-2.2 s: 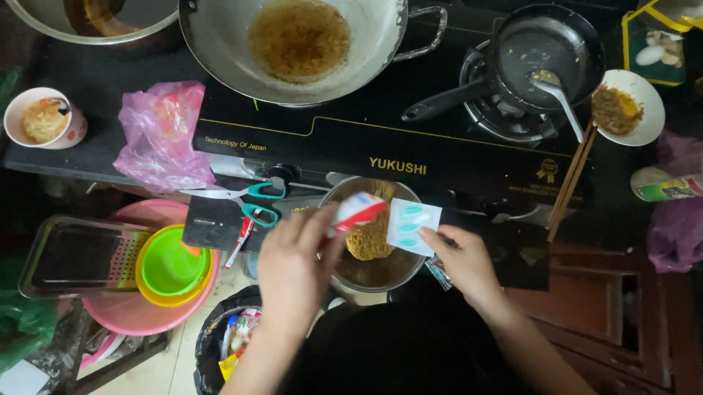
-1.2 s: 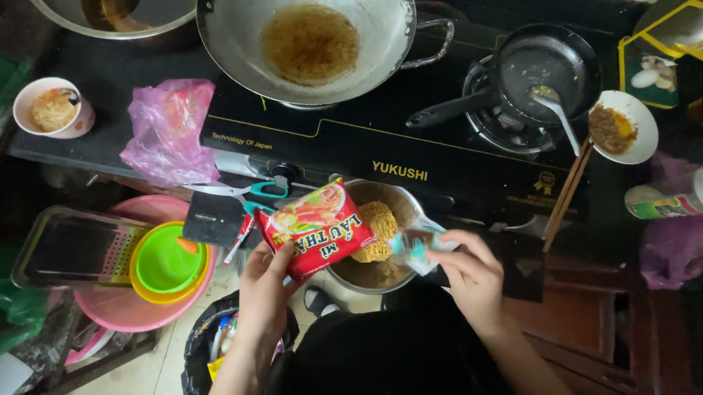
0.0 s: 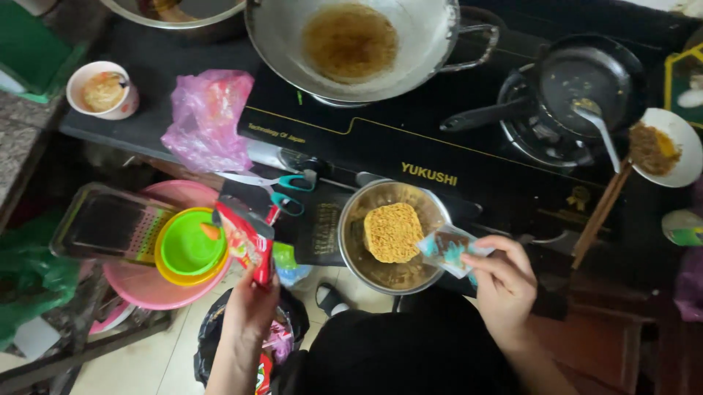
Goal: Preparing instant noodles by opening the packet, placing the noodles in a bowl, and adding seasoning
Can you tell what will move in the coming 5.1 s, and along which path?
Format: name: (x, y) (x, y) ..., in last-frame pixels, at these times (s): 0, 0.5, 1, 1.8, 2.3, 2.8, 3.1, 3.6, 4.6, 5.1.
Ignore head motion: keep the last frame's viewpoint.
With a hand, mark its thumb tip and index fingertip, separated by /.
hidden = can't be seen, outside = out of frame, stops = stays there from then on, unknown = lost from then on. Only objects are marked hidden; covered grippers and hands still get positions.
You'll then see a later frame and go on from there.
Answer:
red instant noodle packet: (246, 236) (222, 312) (231, 333) stops
thin red wrapper strip: (271, 214) (271, 214) (271, 214) (257, 228) (239, 277) hidden hidden hidden hidden hidden
white seasoning sachet with teal print: (456, 245) (438, 241) (400, 247) (371, 267) (372, 263) (349, 275) (336, 285) (270, 246) (267, 209) (267, 209)
clear sachet with dark seasoning: (444, 250) (423, 243) (384, 252) (359, 295) (361, 286) (339, 298) (331, 307) (256, 264) hidden hidden
orange sauce sachet: hidden hidden hidden hidden hidden hidden hidden (415, 300) (429, 287) (407, 271)
left hand: (251, 263)/(262, 256) (211, 338)/(212, 328) outside (260, 232)/(262, 240) (246, 289)/(251, 289) (244, 353)/(241, 355) (298, 300)/(314, 276) (253, 254)/(260, 255) (363, 275)/(380, 279) (392, 273)/(395, 274)
right hand: (469, 254)/(465, 259) (450, 243)/(442, 248) (412, 248)/(403, 255) (380, 284)/(375, 293) (383, 275)/(375, 286) (361, 287)/(351, 295) (353, 297)/(341, 311) (401, 267)/(399, 260) (446, 238)/(421, 239) (441, 248)/(412, 254)

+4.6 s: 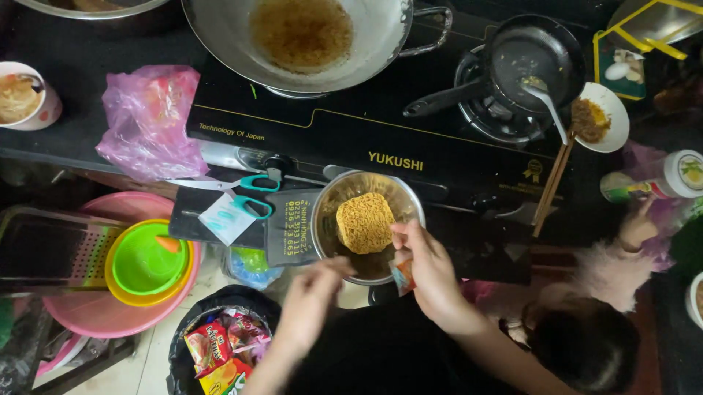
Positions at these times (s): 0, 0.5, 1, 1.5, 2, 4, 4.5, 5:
orange sauce sachet: (403, 274) (380, 262) (408, 260) (368, 268) (272, 273) hidden hidden hidden
green-labelled canister with white lid: (654, 180) (654, 180) (654, 180) (654, 180) (654, 180) (634, 172) (639, 188) (648, 193)
left hand: (337, 271)/(355, 273) (366, 265)/(369, 266) (339, 260)/(340, 261) (339, 273)/(348, 267) (292, 261)/(293, 281) unknown
right hand: (415, 224)/(390, 228) (411, 235)/(384, 244) (432, 258)/(432, 260) (386, 262)/(383, 263) (404, 246)/(398, 236) (648, 176)/(645, 142) (677, 174)/(685, 161) (619, 152)/(618, 152)

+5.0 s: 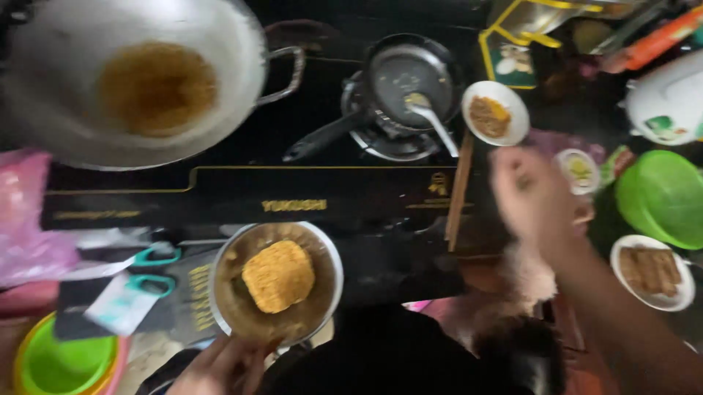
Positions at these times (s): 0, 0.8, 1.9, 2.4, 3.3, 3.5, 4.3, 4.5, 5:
orange sauce sachet: hidden (195, 354) outside outside outside outside outside outside outside
teal-handled scissors: (126, 267) (126, 267) (109, 323) outside outside outside outside outside outside
left hand: (266, 350)/(259, 345) (183, 381)/(196, 376) outside outside outside outside outside outside outside
right hand: (496, 165)/(496, 164) (212, 353)/(213, 352) (161, 329)/(169, 316) outside outside outside outside outside outside

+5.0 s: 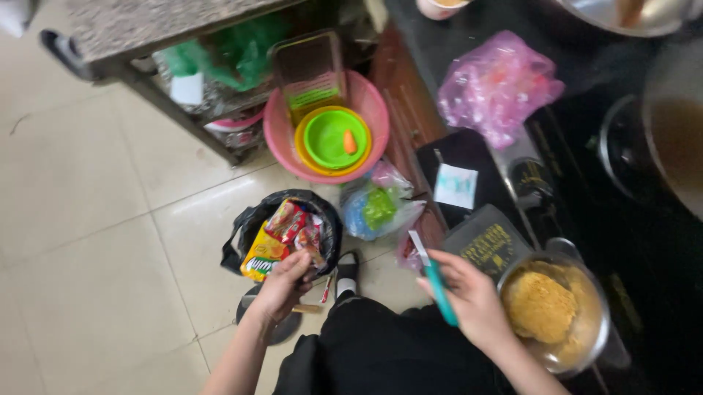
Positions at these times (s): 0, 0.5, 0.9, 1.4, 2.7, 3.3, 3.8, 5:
clear sachet with dark seasoning: hidden hidden hidden (498, 265) hidden (388, 274) (409, 242) (267, 264)
orange sauce sachet: (309, 253) (525, 269) hidden hidden hidden hidden hidden hidden
teal-handled scissors: (431, 272) (650, 364) (616, 367) (573, 326) (466, 269) (462, 262) (461, 243) (314, 283)
left hand: (311, 257)/(309, 262) (519, 268)/(521, 269) (543, 278)/(528, 277) (497, 256)/(503, 245) (301, 263)/(287, 263) (386, 262)/(378, 265) (414, 236)/(428, 228) (272, 258)/(270, 255)
right hand: (420, 288)/(425, 256) (623, 369)/(636, 352) (585, 379)/(615, 364) (547, 349)/(578, 324) (452, 293)/(464, 264) (447, 286)/(461, 258) (444, 255)/(463, 229) (335, 312)/(324, 269)

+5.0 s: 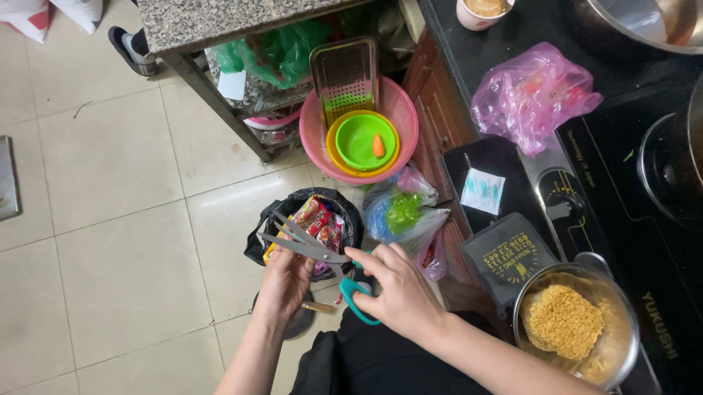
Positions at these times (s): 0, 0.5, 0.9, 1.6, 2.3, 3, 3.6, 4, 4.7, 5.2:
white seasoning sachet with teal print: (482, 191) (482, 191) (482, 191) (482, 191) (482, 191) (482, 191) (482, 191) (480, 187) (450, 192) (427, 212)
clear sachet with dark seasoning: (291, 244) (290, 241) (288, 247) (274, 255) (330, 238) (549, 290) hidden hidden hidden hidden
teal-handled scissors: (335, 261) (332, 260) (325, 260) (296, 259) (453, 266) outside outside (632, 389) (583, 337) (495, 203)
left hand: (296, 238)/(295, 235) (298, 244)/(301, 232) (292, 253)/(297, 241) (279, 258)/(285, 248) (324, 237)/(324, 238) (542, 283)/(547, 279) (460, 196)/(445, 189) (459, 196)/(452, 200) (423, 191)/(417, 194) (398, 196)/(401, 195)
right hand: (352, 291)/(346, 248) (348, 286)/(341, 248) (339, 285)/(328, 249) (307, 283)/(304, 255) (438, 283)/(450, 252) (597, 392)/(631, 387) (597, 394)/(627, 388) (581, 386)/(613, 381) (530, 341)/(557, 320) (474, 230)/(488, 207)

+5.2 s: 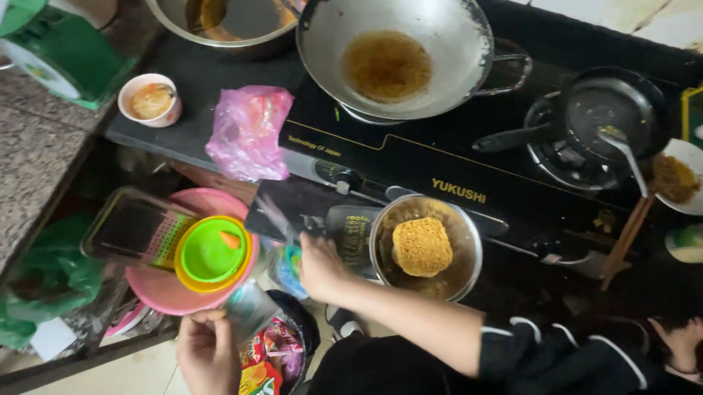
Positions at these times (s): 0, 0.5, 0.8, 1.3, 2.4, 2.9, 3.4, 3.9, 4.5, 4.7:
white seasoning sachet with teal print: (248, 308) (258, 311) (270, 301) (283, 282) (212, 380) (222, 320) (195, 354) outside outside outside
teal-handled scissors: (292, 239) (296, 216) (296, 216) (296, 216) (300, 215) (306, 214) (238, 367) outside outside outside
left hand: (223, 315)/(221, 316) (260, 309)/(236, 297) (275, 296)/(254, 280) (289, 292)/(290, 280) (225, 393)/(229, 370) (229, 320)/(232, 313) (209, 355)/(206, 353) outside outside outside
right hand: (309, 263)/(304, 233) (275, 281)/(269, 270) (289, 284)/(290, 283) (297, 279)/(301, 284) (308, 236)/(309, 225) (321, 230)/(317, 220) outside/(253, 355) outside/(240, 394) outside outside

